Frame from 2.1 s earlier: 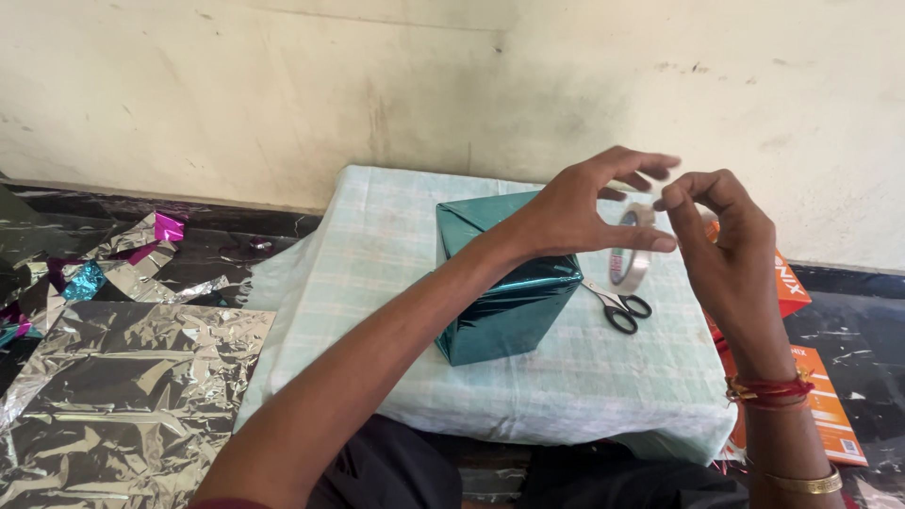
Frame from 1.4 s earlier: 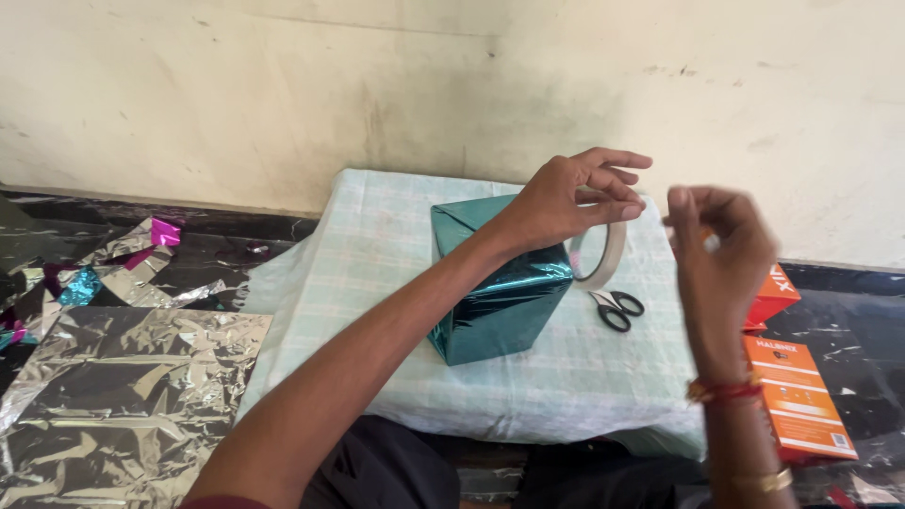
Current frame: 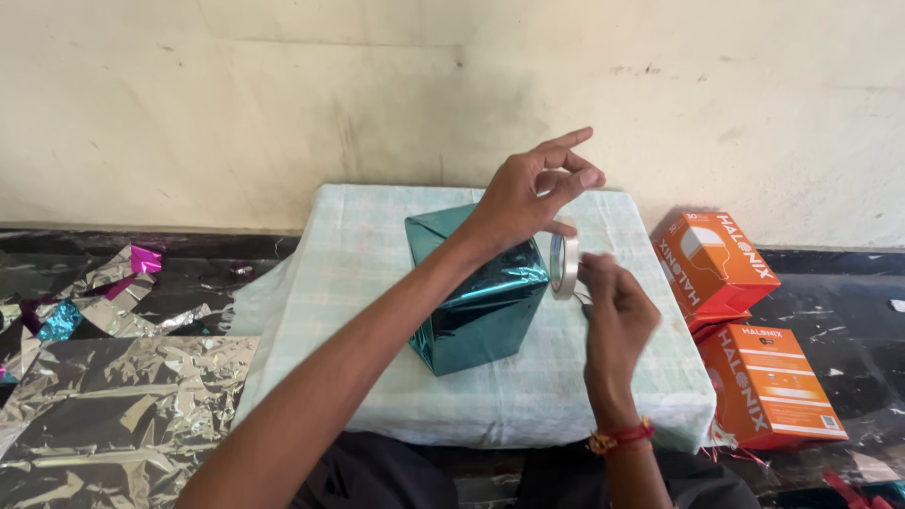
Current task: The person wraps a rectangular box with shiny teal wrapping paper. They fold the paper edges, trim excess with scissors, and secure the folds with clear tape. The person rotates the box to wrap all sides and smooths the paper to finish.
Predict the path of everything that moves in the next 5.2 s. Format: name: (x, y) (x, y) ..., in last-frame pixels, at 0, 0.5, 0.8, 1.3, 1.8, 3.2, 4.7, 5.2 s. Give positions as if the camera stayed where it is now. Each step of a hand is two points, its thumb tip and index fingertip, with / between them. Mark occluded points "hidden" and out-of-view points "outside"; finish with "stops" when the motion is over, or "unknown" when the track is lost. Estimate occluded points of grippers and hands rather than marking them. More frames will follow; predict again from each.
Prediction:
roll of clear tape: (564, 264) (561, 270) (559, 277) (554, 276) (554, 275) (554, 281) (623, 290) (632, 294)
black-handled scissors: (584, 300) (594, 304) (600, 316) (637, 308) (624, 294) (590, 335) stops
left hand: (596, 175)/(598, 182) (605, 191)/(607, 198) (603, 192)/(608, 191) (598, 193)/(605, 189) (599, 195)/(610, 187) (600, 195)/(608, 190) (597, 197)/(604, 188) (602, 202)/(612, 195)
right hand: (607, 261)/(583, 267) (602, 305)/(602, 286) (608, 324)/(613, 308) (634, 330)/(630, 305) (604, 326)/(620, 285) (569, 271)/(572, 260) (595, 301)/(610, 285) (609, 208)/(604, 199)

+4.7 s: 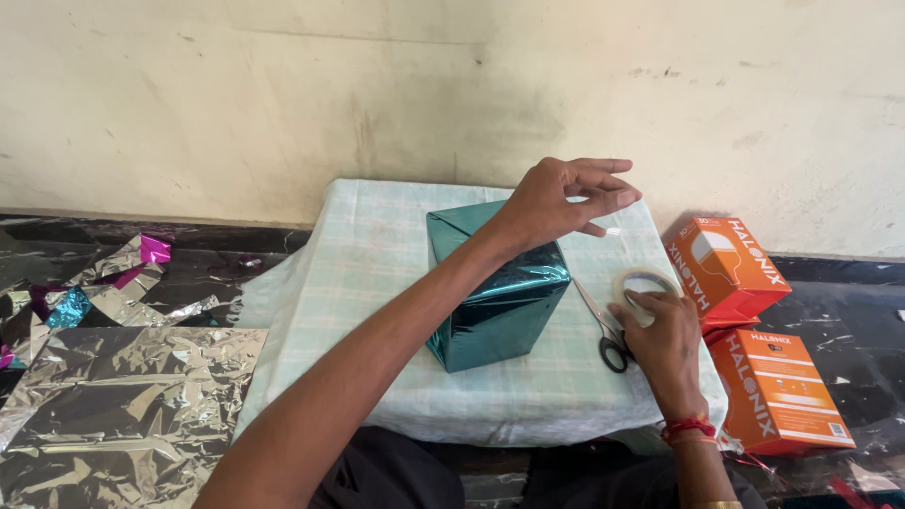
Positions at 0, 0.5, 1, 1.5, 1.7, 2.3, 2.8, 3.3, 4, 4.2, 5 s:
cut piece of clear tape: (614, 223) (632, 217) (631, 221) (568, 222) (545, 215) (527, 224) (524, 226) (592, 161) (522, 238) (520, 237) (512, 247)
left hand: (631, 200)/(637, 191) (636, 205)/(644, 198) (625, 174)/(626, 147) (571, 121)/(584, 92) (570, 121)/(564, 73) (529, 91)/(551, 60) (498, 236)/(465, 196) (498, 241)/(471, 194) stops
right hand: (618, 304)/(634, 289) (642, 211)/(636, 202) (638, 231)/(628, 233) (578, 226)/(621, 192) (552, 216)/(602, 187) (531, 226)/(590, 195) (527, 226)/(588, 191) (611, 178)/(591, 172) (531, 240)/(529, 214) (524, 236)/(545, 204) (521, 244)/(540, 254)

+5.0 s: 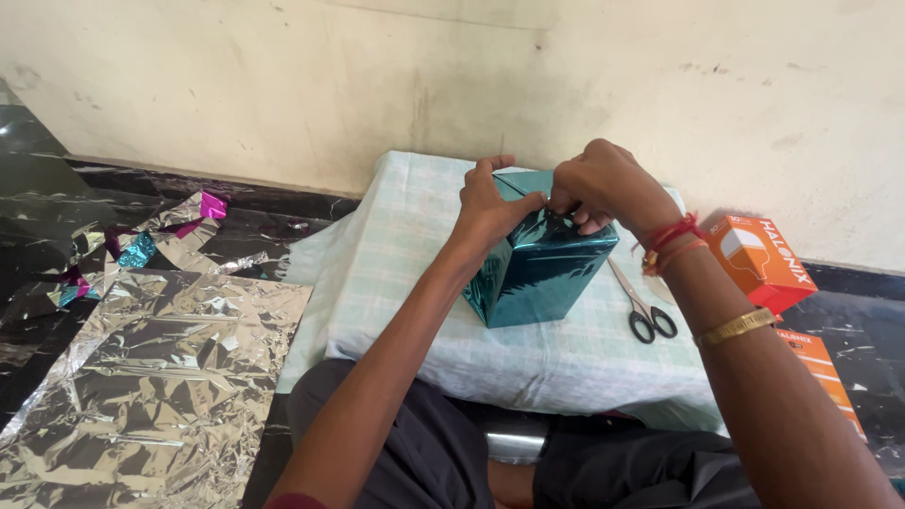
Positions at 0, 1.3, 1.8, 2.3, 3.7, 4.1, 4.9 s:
box wrapped in shiny teal paper: (539, 253) (539, 251) (563, 247) (576, 243) (605, 227) (561, 251) (561, 251)
left hand: (544, 201)/(507, 161) (546, 199)/(501, 169) (576, 193)/(520, 122) (575, 266)/(558, 138) (557, 305)/(502, 236) (467, 291)/(426, 244) (528, 352)/(563, 322)
right hand: (560, 204)/(577, 213) (548, 219)/(601, 200) (674, 352)/(688, 363) (556, 449)/(567, 451) (503, 315)/(619, 286) (523, 386)/(545, 353) (582, 439)/(590, 407)

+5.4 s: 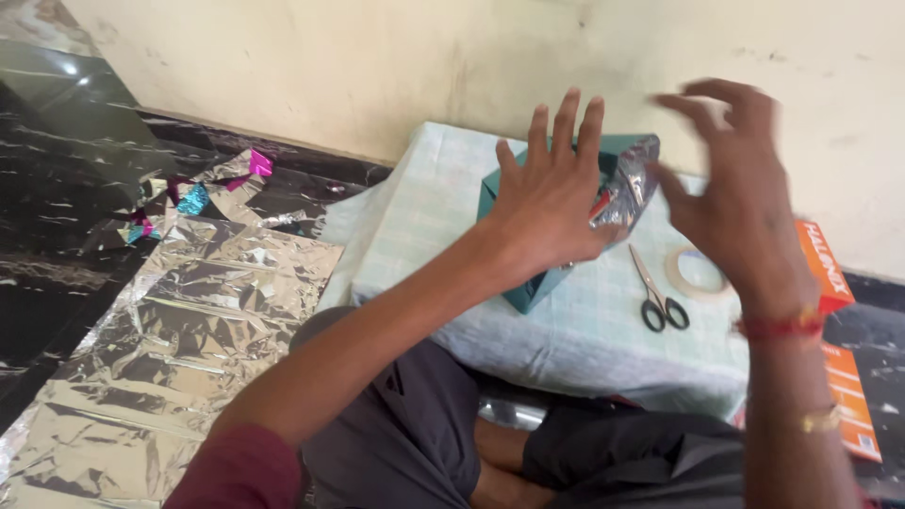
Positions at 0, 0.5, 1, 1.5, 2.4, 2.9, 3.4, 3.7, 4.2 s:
box wrapped in shiny teal paper: (559, 222) (551, 200) (572, 163) (565, 197) (525, 169) (556, 171) (541, 211) (572, 199) (559, 189)
left hand: (619, 237)/(592, 102) (526, 156)/(520, 73) (504, 16)/outside (601, 193)/(636, 103) (655, 227)/(664, 116) (599, 179)/(611, 97) (640, 104)/outside (573, 245)/(463, 141) (524, 282)/(471, 163)
right hand: (662, 173)/(657, 113) (594, 89)/(581, 82) (708, 81)/(718, 31) (526, 292)/(619, 225) (498, 272)/(552, 258) (508, 298)/(592, 219) (496, 284)/(592, 227) (488, 281)/(595, 265) (450, 330)/(517, 287)

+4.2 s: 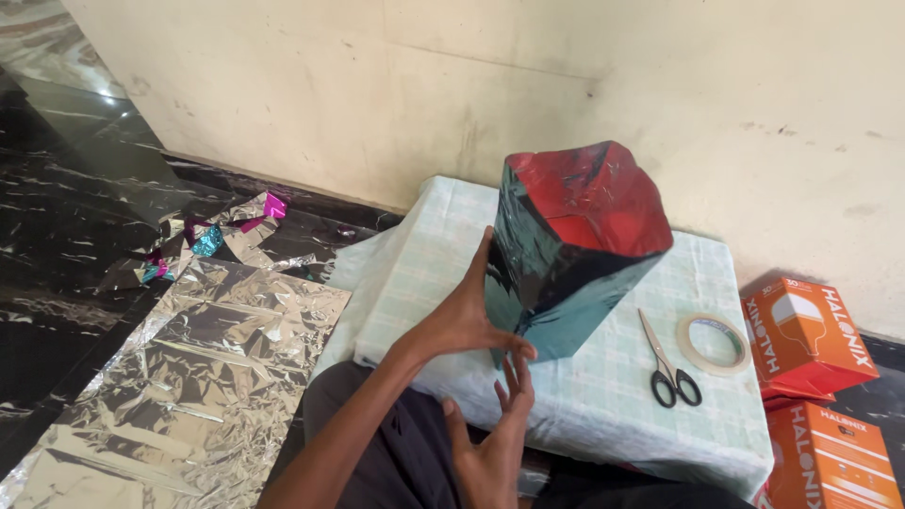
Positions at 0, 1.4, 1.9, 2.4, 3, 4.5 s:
left hand: (531, 356)/(479, 227) (529, 379)/(479, 268) (546, 332)/(482, 240) (552, 323)/(478, 235) (547, 322)/(483, 239) (531, 285)/(486, 238)
right hand: (454, 402)/(524, 359) (578, 371)/(641, 312) (619, 334)/(678, 276) (631, 298)/(684, 213) (684, 217)/(658, 184) (592, 297)/(681, 196)

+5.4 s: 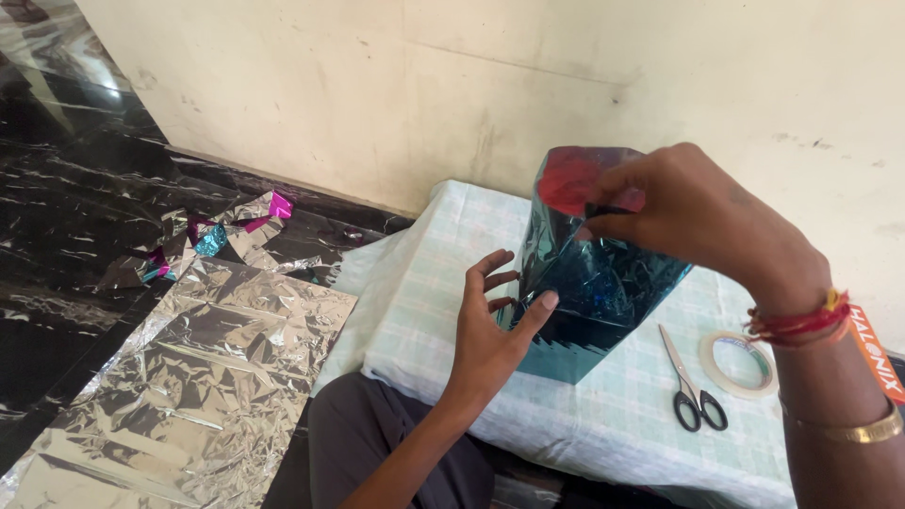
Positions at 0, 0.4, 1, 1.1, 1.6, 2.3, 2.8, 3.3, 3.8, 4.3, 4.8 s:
box wrapped in shiny teal paper: (597, 276) (596, 273) (592, 273) (589, 275) (595, 276) (587, 276) (584, 272) (583, 269) (581, 269) (578, 271) (574, 271)
left hand: (554, 301)/(506, 253) (555, 283)/(508, 247) (549, 280)/(506, 248) (551, 277)/(505, 244) (545, 279)/(512, 252) (540, 282)/(510, 253) (544, 283)/(511, 256) (543, 266)/(505, 221) (558, 242)/(504, 207) (550, 250)/(508, 195) (509, 257)/(473, 234)
right hand: (588, 229)/(589, 202) (578, 216)/(583, 199) (546, 185)/(572, 185) (534, 211)/(573, 186) (549, 192)/(582, 179) (620, 309)/(648, 281) (616, 291)/(636, 272) stops

